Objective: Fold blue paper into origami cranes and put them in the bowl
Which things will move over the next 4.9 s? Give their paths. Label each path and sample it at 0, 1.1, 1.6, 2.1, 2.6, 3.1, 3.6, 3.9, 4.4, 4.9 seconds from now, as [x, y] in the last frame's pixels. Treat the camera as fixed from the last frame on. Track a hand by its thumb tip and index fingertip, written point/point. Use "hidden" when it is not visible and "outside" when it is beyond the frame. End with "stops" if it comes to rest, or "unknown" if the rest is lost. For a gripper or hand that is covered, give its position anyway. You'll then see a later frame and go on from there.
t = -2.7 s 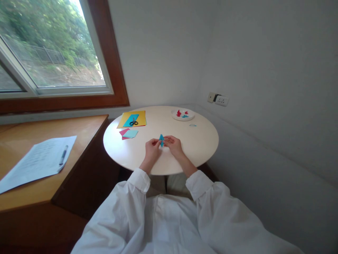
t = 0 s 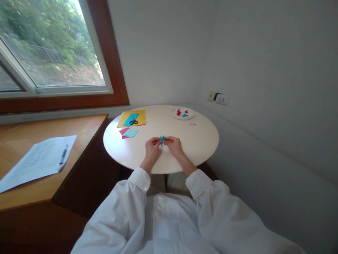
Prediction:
folded blue origami paper: [162, 140] [162, 139] [162, 138] [162, 138] [163, 138] [168, 138] [168, 137] [167, 137] [167, 139] [167, 141]
left hand: [162, 140]/[162, 140] [161, 139]/[161, 139] [163, 139]/[162, 139] [164, 141]/[163, 142] [166, 143]/[165, 144] [169, 145]/[167, 148] [169, 143]/[168, 147] [168, 144]/[168, 146] [167, 145]/[165, 149] [168, 145]/[166, 149]
right hand: [161, 142]/[163, 139] [163, 139]/[164, 138] [162, 139]/[164, 139] [162, 138]/[164, 140] [162, 138]/[163, 139] [165, 137]/[168, 142] [165, 137]/[168, 140] [165, 138]/[167, 140] [163, 138]/[166, 141] [167, 135]/[169, 139]

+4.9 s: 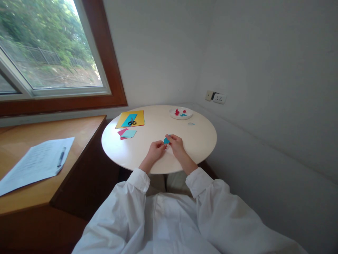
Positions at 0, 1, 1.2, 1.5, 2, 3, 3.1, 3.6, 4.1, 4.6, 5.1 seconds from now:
folded blue origami paper: [166, 141] [164, 141] [163, 140] [161, 140] [162, 140] [159, 141] [159, 141] [158, 140] [161, 139] stops
left hand: [167, 145]/[165, 149] [166, 141]/[165, 146] [163, 139]/[163, 144] [162, 140]/[162, 144] [161, 139]/[161, 141] [157, 141]/[159, 140] [157, 141]/[159, 140] [161, 140]/[161, 139] stops
right hand: [166, 135]/[168, 139] [165, 136]/[166, 140] [164, 136]/[165, 140] [163, 136]/[163, 138] [163, 137]/[164, 138] [160, 141]/[161, 140] [160, 141]/[161, 140] [162, 139]/[162, 139] stops

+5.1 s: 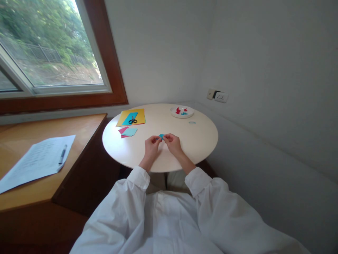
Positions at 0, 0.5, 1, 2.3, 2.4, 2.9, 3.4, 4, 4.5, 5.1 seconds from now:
left hand: [162, 138]/[161, 138] [162, 138]/[161, 138] [162, 138]/[160, 140] [161, 139]/[152, 138] [160, 138]/[152, 138] [163, 139]/[156, 135] [161, 137]/[160, 138] [161, 136]/[160, 139] [161, 136]/[158, 136] [163, 138]/[158, 137]

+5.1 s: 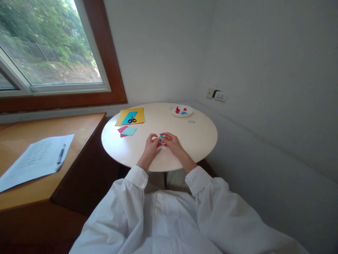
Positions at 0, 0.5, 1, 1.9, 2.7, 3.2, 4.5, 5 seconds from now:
left hand: [162, 137]/[157, 137] [160, 135]/[158, 136] [161, 137]/[159, 137] [161, 137]/[160, 136] [161, 138]/[159, 138] [162, 138]/[161, 139] [165, 139]/[163, 145] [166, 143]/[166, 143]
right hand: [160, 138]/[160, 136] [161, 137]/[163, 138] [162, 137]/[163, 137] [162, 137]/[163, 137] [161, 138]/[163, 139] [161, 138]/[166, 134] [163, 134]/[166, 140] [166, 133]/[168, 138]

